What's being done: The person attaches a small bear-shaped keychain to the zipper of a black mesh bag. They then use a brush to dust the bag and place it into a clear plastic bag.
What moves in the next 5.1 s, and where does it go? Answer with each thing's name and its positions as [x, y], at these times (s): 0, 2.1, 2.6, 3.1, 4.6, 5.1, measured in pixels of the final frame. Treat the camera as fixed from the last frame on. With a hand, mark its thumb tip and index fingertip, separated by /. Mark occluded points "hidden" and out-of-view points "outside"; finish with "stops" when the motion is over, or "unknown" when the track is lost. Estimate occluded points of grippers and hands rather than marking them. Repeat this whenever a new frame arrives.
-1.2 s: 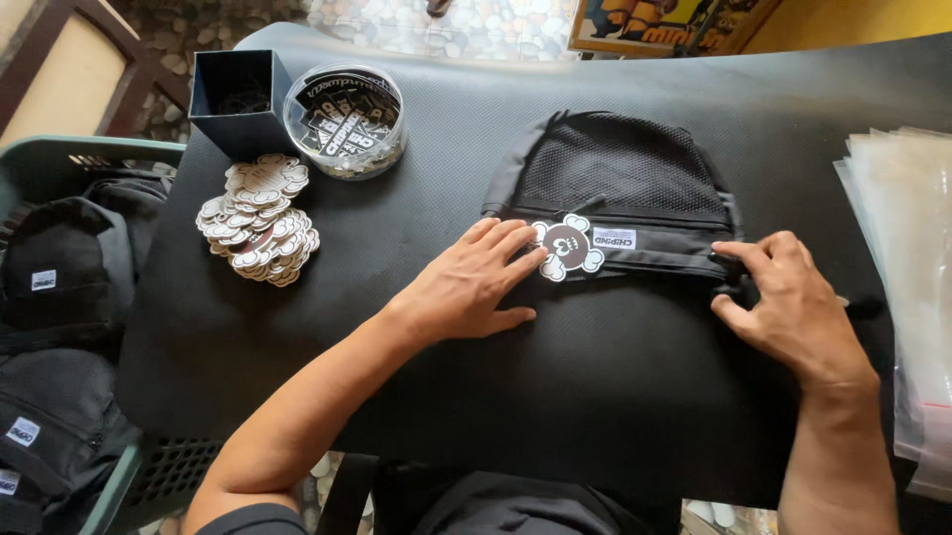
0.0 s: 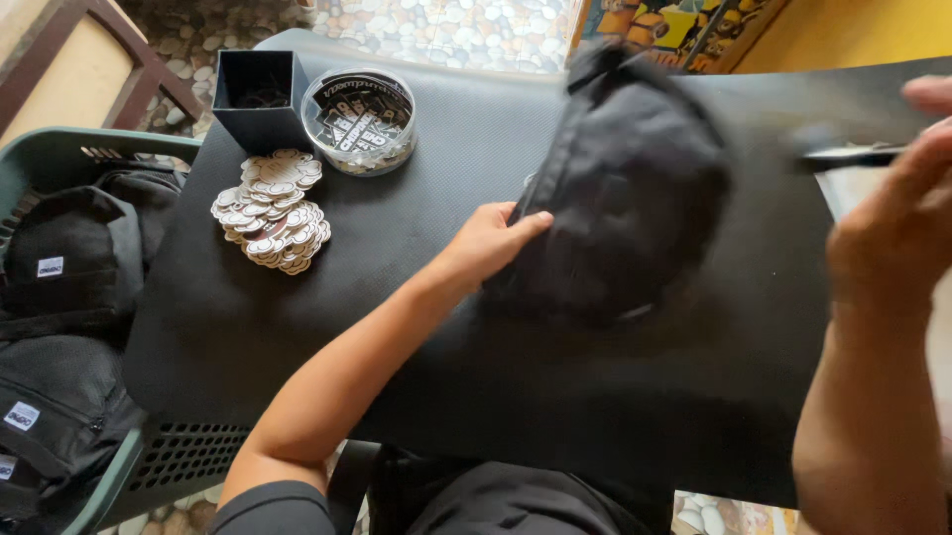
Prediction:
black mesh bag: [625, 186] [590, 201] [590, 201] [590, 201] [605, 200] [603, 206]
black dusting brush: [870, 156] [737, 166] [656, 156] [613, 173] [723, 84] [732, 122]
right hand: [926, 140]/[884, 102] [746, 144]/[734, 168] [656, 157]/[647, 153] [631, 160]/[618, 158] [703, 122]/[703, 100] [676, 165]/[699, 153]

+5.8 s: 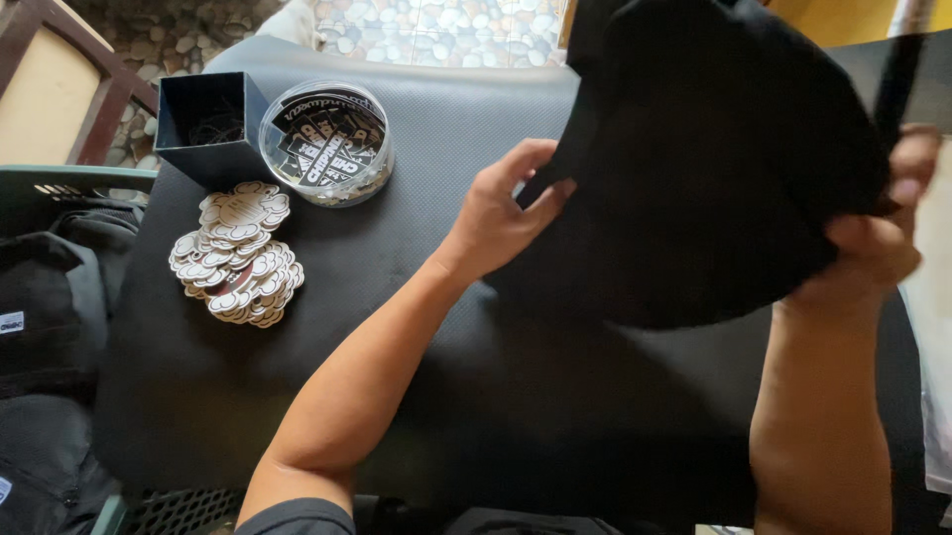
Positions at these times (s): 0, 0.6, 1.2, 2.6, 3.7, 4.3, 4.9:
black mesh bag: [707, 163] [565, 251] [595, 263] [601, 262] [582, 263] stops
bear-shaped keychain tag: hidden [590, 111] [563, 111] [569, 107] [569, 107] [573, 106] [591, 184]
black dusting brush: [900, 67] [793, 89] [695, 108] [722, 185] [502, 185] [450, 190] [456, 194]
left hand: [566, 186]/[570, 163] [528, 190]/[537, 188] [508, 228]/[538, 226] [542, 223]/[522, 221] [524, 193]/[518, 168] [451, 194]/[450, 176] [492, 189]/[468, 157]
right hand: [851, 230]/[894, 193] [732, 146]/[725, 128] [735, 141]/[729, 132] [747, 149]/[733, 178] [662, 155]/[644, 145] [597, 92]/[621, 90] [642, 179]/[609, 162]

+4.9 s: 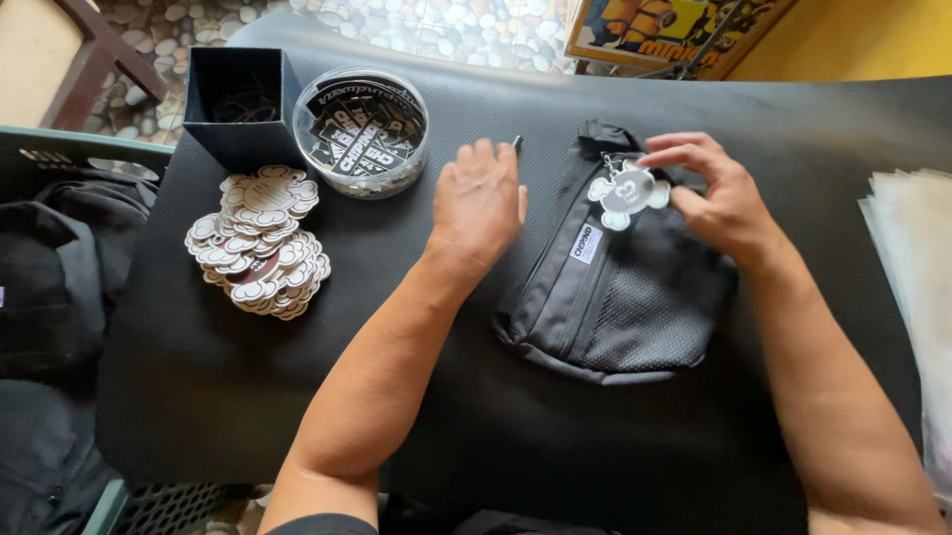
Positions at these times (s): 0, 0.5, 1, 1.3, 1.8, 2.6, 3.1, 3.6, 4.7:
black mesh bag: [625, 270] [630, 274] [668, 335] [675, 343] [682, 346] [701, 362] [678, 361] [678, 361] [771, 395]
bear-shaped keychain tag: [628, 193] [630, 200] [644, 252] [647, 255] [649, 258] [647, 258] [638, 249] [638, 249] [756, 315]
clear plastic zip bag: hidden hidden hidden hidden outside outside [882, 259] [692, 214] [636, 208]
left hand: [525, 191]/[504, 156] [592, 241]/[594, 195] [610, 267]/[626, 223] [598, 274]/[621, 216] [607, 275]/[619, 220] [614, 249]/[615, 224] [610, 227]/[611, 213] [603, 223]/[589, 190] [566, 194]/[545, 157]
right hand: [680, 192]/[649, 173] [708, 222]/[717, 187] [731, 245]/[719, 222] [762, 250]/[766, 215] outside outside [765, 284]/[764, 278] [593, 307]/[589, 291] [894, 404]/[893, 393]

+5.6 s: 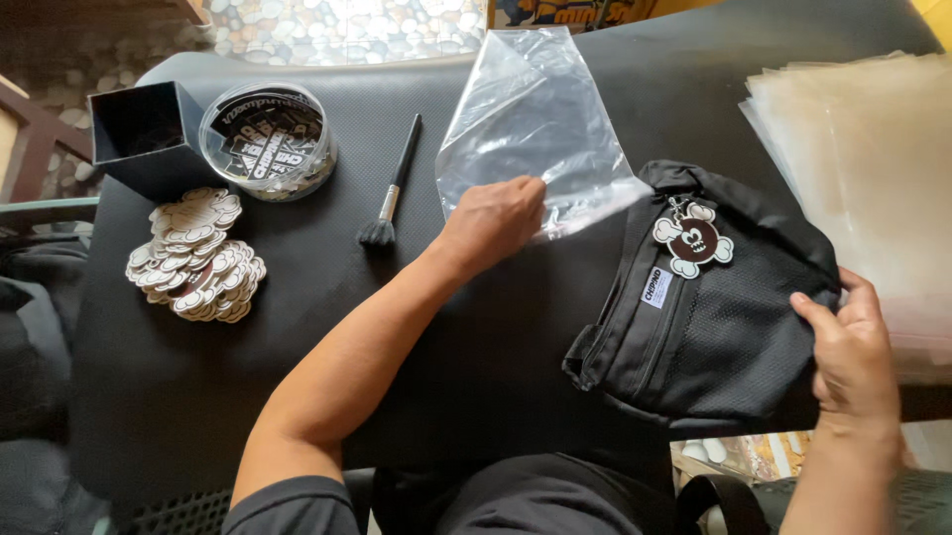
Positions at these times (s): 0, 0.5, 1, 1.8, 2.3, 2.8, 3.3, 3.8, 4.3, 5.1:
black mesh bag: [707, 300] [716, 298] [702, 309] [609, 275] [602, 266] [602, 248] [586, 183] [564, 183] [544, 184] [534, 172]
bear-shaped keychain tag: [693, 241] [699, 239] [667, 251] [586, 217] [558, 209] [560, 197] [539, 130] [522, 145] [503, 136] [496, 114]
clear plastic zip bag: [533, 141] [538, 117] [574, 119] [595, 138] [592, 150] [590, 146] [576, 138] [555, 155] [540, 163] [533, 171]
left hand: [536, 203]/[526, 208] [540, 143]/[539, 151] [611, 165]/[609, 175] [581, 235]/[596, 230] [543, 250]/[544, 241] [484, 265]/[496, 270] [495, 261]/[500, 262] [486, 279]/[487, 278] [472, 294]/[471, 291] [472, 293]/[469, 279]
right hand: [799, 295]/[829, 267] [804, 304]/[838, 278] [783, 299]/[815, 271] [668, 292]/[702, 240] [628, 350]/[649, 304] [594, 369]/[585, 353] [603, 275]/[601, 256] [605, 267]/[608, 254] [553, 293]/[564, 268] [582, 263]/[598, 224]

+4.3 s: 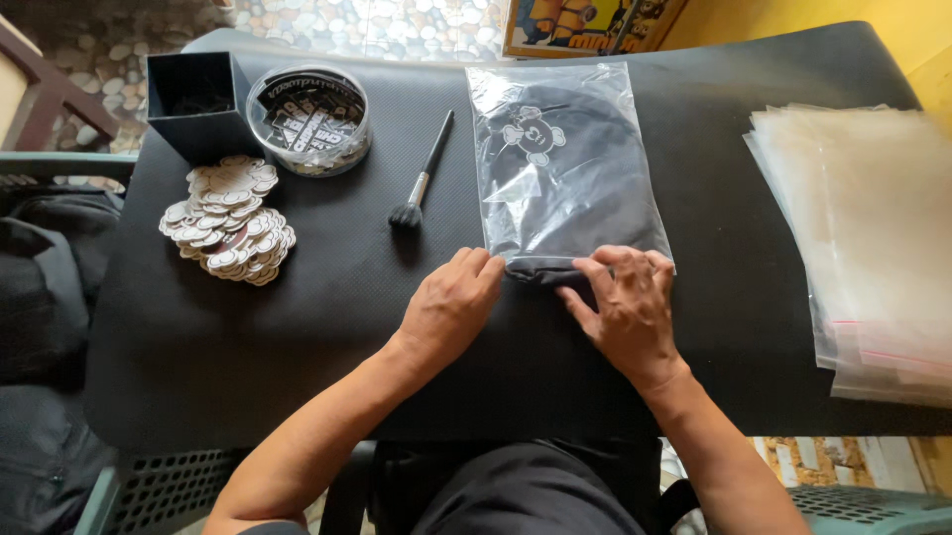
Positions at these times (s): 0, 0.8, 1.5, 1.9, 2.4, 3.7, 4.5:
black mesh bag: [570, 181] [557, 170] stops
bear-shaped keychain tag: [533, 135] [522, 114] [519, 112] [520, 109] [518, 112] [521, 119] [521, 119]
clear plastic zip bag: [565, 163] [561, 170] [558, 162] [555, 160] [557, 164] [544, 156] [536, 158]
left hand: [491, 279]/[492, 275] [493, 277]/[492, 263] [498, 259]/[505, 258] [496, 260]/[501, 258] [478, 276]/[495, 263] [494, 285]/[508, 275] [493, 282]/[501, 279]
right hand: [567, 285]/[581, 261] [596, 260]/[614, 224] [602, 237]/[598, 226] [588, 250]/[594, 228] [667, 248]/[669, 231] [316, 113]/[309, 115] [322, 135]/[313, 126]

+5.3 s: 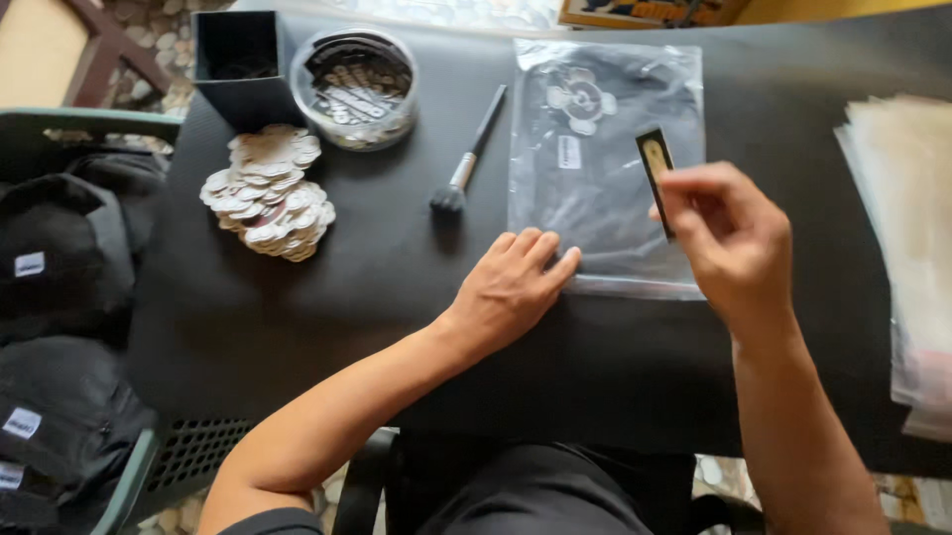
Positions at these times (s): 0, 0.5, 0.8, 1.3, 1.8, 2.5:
clear plastic zip bag: [610, 166] [641, 170] [642, 166] [624, 174] stops
black logo sticker: [659, 181] [631, 267] [655, 188] [637, 188] [635, 182] [634, 192]
left hand: [562, 274]/[572, 258] [619, 222]/[615, 220] [606, 247]/[622, 236] [535, 289]/[541, 248] [522, 273]/[509, 233] [512, 279]/[524, 228]
right hand: [663, 200]/[659, 178] [627, 270]/[622, 251] [626, 277]/[649, 233] [727, 274]/[736, 258] [722, 280]/[729, 256] [713, 287]/[726, 264]

